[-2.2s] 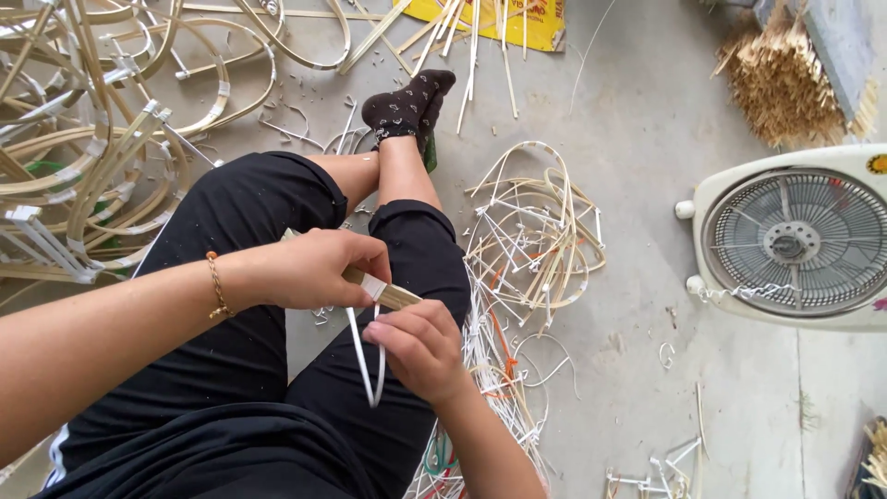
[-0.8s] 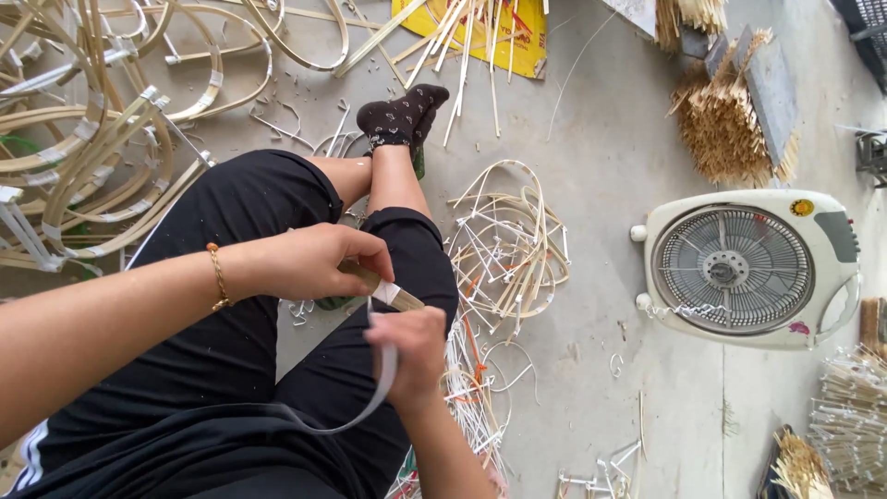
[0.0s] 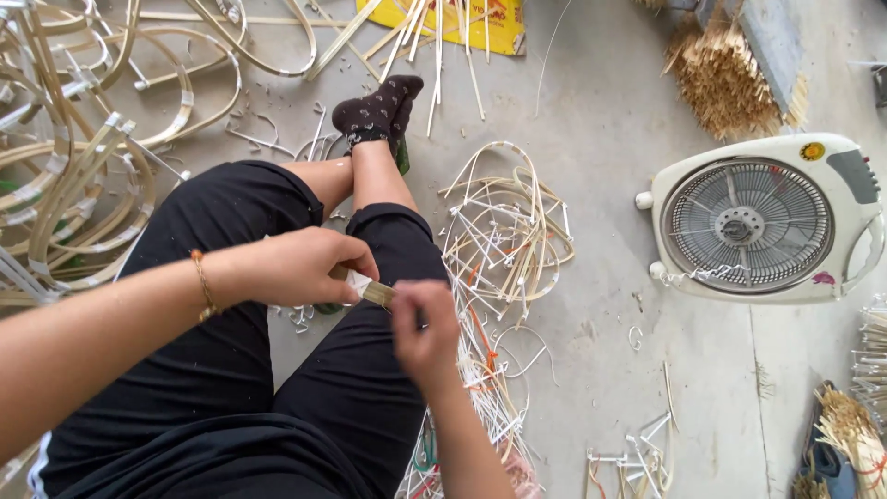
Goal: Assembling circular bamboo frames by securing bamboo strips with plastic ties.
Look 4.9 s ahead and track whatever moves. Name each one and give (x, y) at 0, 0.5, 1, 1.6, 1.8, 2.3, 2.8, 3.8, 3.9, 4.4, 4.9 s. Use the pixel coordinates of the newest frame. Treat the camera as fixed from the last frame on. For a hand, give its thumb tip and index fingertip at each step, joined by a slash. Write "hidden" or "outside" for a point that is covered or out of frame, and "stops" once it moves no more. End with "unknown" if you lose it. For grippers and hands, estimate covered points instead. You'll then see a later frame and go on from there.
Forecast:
D-shaped bamboo frame with white crossbars: (355, 281) (361, 278) (350, 271) (346, 280) (343, 280) (346, 284) (346, 273) (360, 246) (370, 236) (396, 333) (382, 319)
white plastic tie strip: (413, 312) (404, 361) (427, 341) (431, 298) (425, 300) (399, 259) (354, 325) (478, 270) (499, 283) (519, 368) (420, 393)
left hand: (356, 298)/(369, 277) (360, 296)/(370, 280) (377, 304)/(376, 275) (381, 315)/(370, 274) (379, 313)/(369, 272) (378, 305)/(366, 263) (373, 285)/(361, 250) (409, 300)/(391, 283) (426, 289)/(422, 273) (390, 338)/(419, 302) (362, 310)/(389, 286)
right hand: (397, 291)/(397, 281) (383, 301)/(387, 298) (463, 257)/(459, 243) (394, 270)/(394, 261) (387, 275)/(387, 266) (380, 274)/(385, 255) (372, 315)/(369, 309) (431, 255)/(430, 257) (444, 261)/(443, 263) (472, 334)/(474, 321) (398, 372)/(398, 361)

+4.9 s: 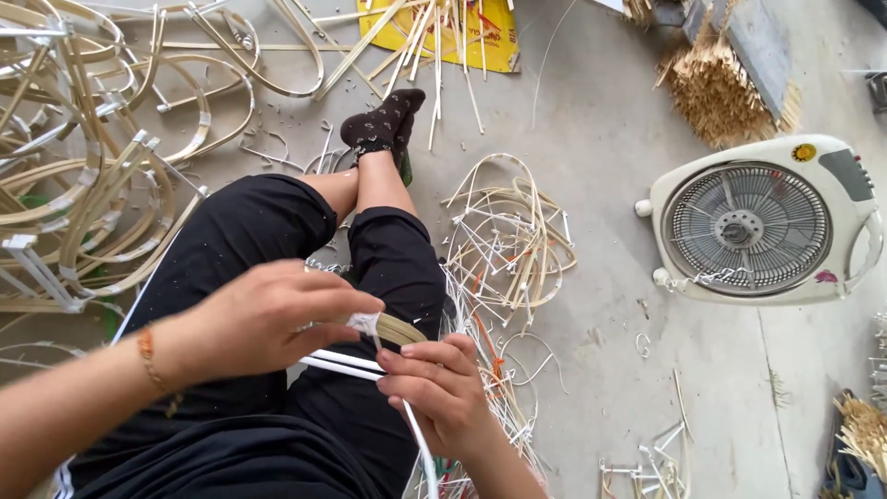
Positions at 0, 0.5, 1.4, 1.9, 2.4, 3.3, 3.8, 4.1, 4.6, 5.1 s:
D-shaped bamboo frame with white crossbars: (371, 340) (364, 300) (390, 329) (387, 320) (415, 353) (422, 369) (397, 322) (407, 349) (422, 372) (399, 323)
white plastic tie strip: (410, 413) (287, 218) (329, 261) (337, 284) (345, 294) (335, 324) (329, 317) (354, 316) (335, 315) (339, 334)
left hand: (350, 331)/(377, 306) (284, 223)/(295, 217) (306, 304)/(317, 302) (306, 308)/(318, 307) (313, 316)/(321, 312) (319, 320)/(331, 320) (318, 320)/(329, 323) (315, 313)/(325, 311) (325, 318)/(332, 314) (317, 314)/(327, 317)
right hand: (388, 392)/(388, 381) (451, 315)/(455, 303) (361, 293)/(348, 299) (360, 330)/(356, 308) (336, 332)/(341, 325) (325, 334)/(324, 327) (344, 317)/(350, 306) (376, 336)/(380, 331) (334, 330)/(340, 321) (357, 335)/(363, 312)

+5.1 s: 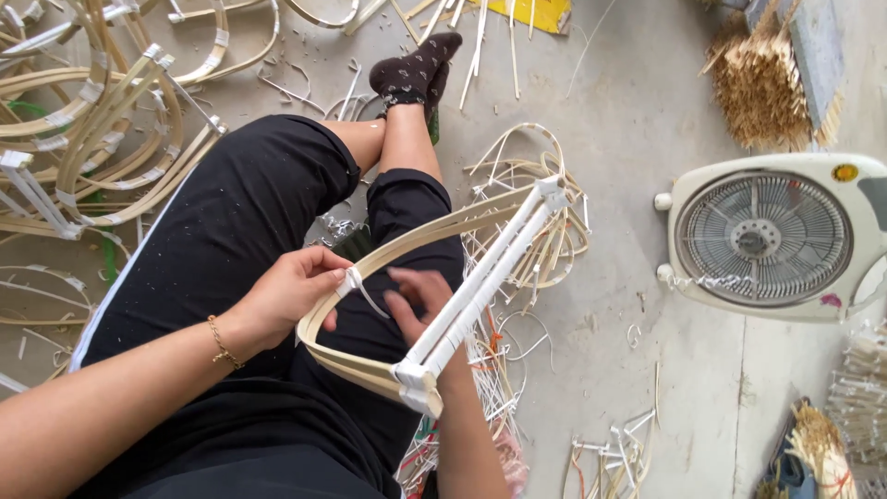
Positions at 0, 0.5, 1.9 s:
D-shaped bamboo frame with white crossbars: (427, 291) (421, 294) (318, 319)
white plastic tie strip: (364, 295) (371, 284) (399, 319)
left hand: (344, 272)/(353, 275) (351, 276)/(361, 278) (346, 307)/(356, 305)
right hand: (384, 299)/(394, 277) (382, 285)/(386, 281) (425, 326)/(423, 340)

